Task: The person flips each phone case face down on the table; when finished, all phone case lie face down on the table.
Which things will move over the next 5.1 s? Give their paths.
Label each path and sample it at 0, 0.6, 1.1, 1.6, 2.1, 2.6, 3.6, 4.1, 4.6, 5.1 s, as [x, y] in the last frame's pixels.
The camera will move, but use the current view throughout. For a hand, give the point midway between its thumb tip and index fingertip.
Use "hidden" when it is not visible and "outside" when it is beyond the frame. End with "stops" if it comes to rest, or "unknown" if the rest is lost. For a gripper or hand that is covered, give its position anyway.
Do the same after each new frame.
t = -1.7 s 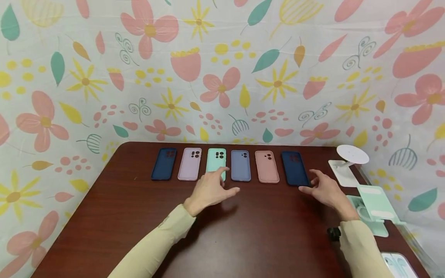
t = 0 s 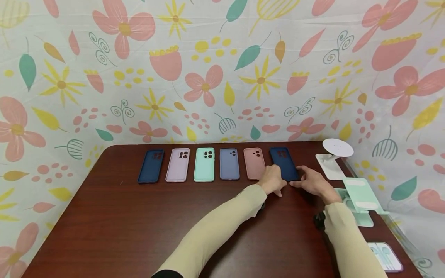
left hand: [290, 181] [288, 173] [297, 179] [299, 175] [292, 160] [288, 163] [289, 174] [265, 172] [259, 177] [263, 178]
right hand: [303, 176] [305, 175] [306, 172] [301, 170] [294, 175] [298, 177] [304, 176] [279, 172] [268, 171] [269, 169]

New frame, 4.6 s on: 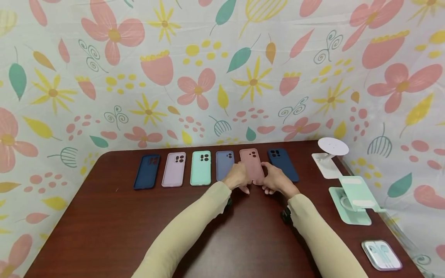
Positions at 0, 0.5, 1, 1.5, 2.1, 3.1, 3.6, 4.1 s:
left hand: [256, 179] [259, 180] [270, 174] [265, 169] [258, 158] [257, 172] [258, 178] [252, 170]

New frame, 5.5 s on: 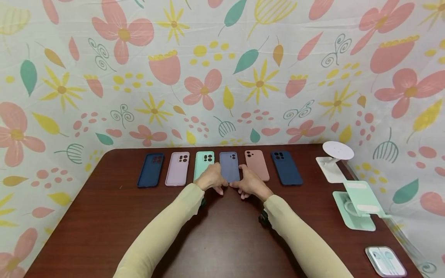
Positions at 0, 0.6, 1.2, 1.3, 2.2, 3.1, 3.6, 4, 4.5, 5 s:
left hand: [231, 177] [235, 181] [233, 178] [233, 177] [238, 171] [242, 171] [235, 160] [233, 161] [233, 169] [233, 173]

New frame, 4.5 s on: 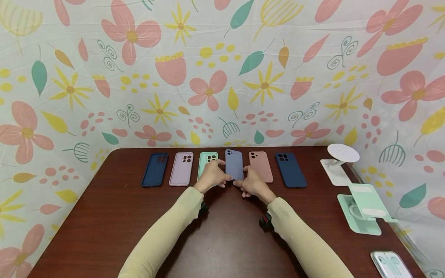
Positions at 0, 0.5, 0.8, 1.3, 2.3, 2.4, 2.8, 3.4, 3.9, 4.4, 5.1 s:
left hand: [237, 170] [237, 174] [237, 177] [235, 174] [208, 175] [208, 175] [209, 178] [210, 178] [214, 177] [220, 174] [213, 163]
right hand: [246, 175] [247, 175] [248, 176] [248, 174] [221, 177] [220, 177] [220, 177] [221, 176] [220, 174] [219, 172] [218, 175]

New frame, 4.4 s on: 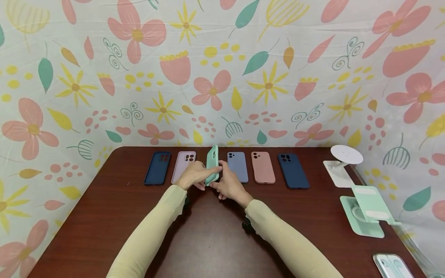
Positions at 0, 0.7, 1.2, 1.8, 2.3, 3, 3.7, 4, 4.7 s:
left hand: [222, 173] [216, 163] [211, 166] [212, 173] [213, 179] [213, 177] [192, 173] [182, 175] [183, 175]
right hand: [222, 172] [220, 175] [220, 178] [222, 178] [223, 179] [223, 178] [212, 175] [200, 179] [196, 178]

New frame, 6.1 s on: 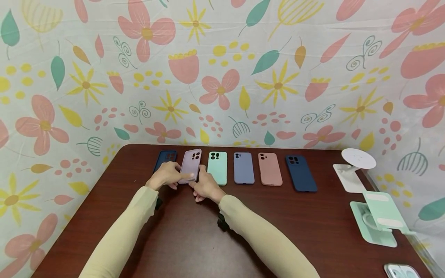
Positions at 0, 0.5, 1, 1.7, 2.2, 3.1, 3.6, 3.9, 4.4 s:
left hand: [194, 173] [196, 175] [197, 172] [190, 164] [186, 164] [188, 175] [189, 177] [188, 177] [185, 173]
right hand: [201, 173] [199, 172] [198, 172] [195, 177] [196, 177] [201, 179] [202, 178] [202, 178] [190, 175]

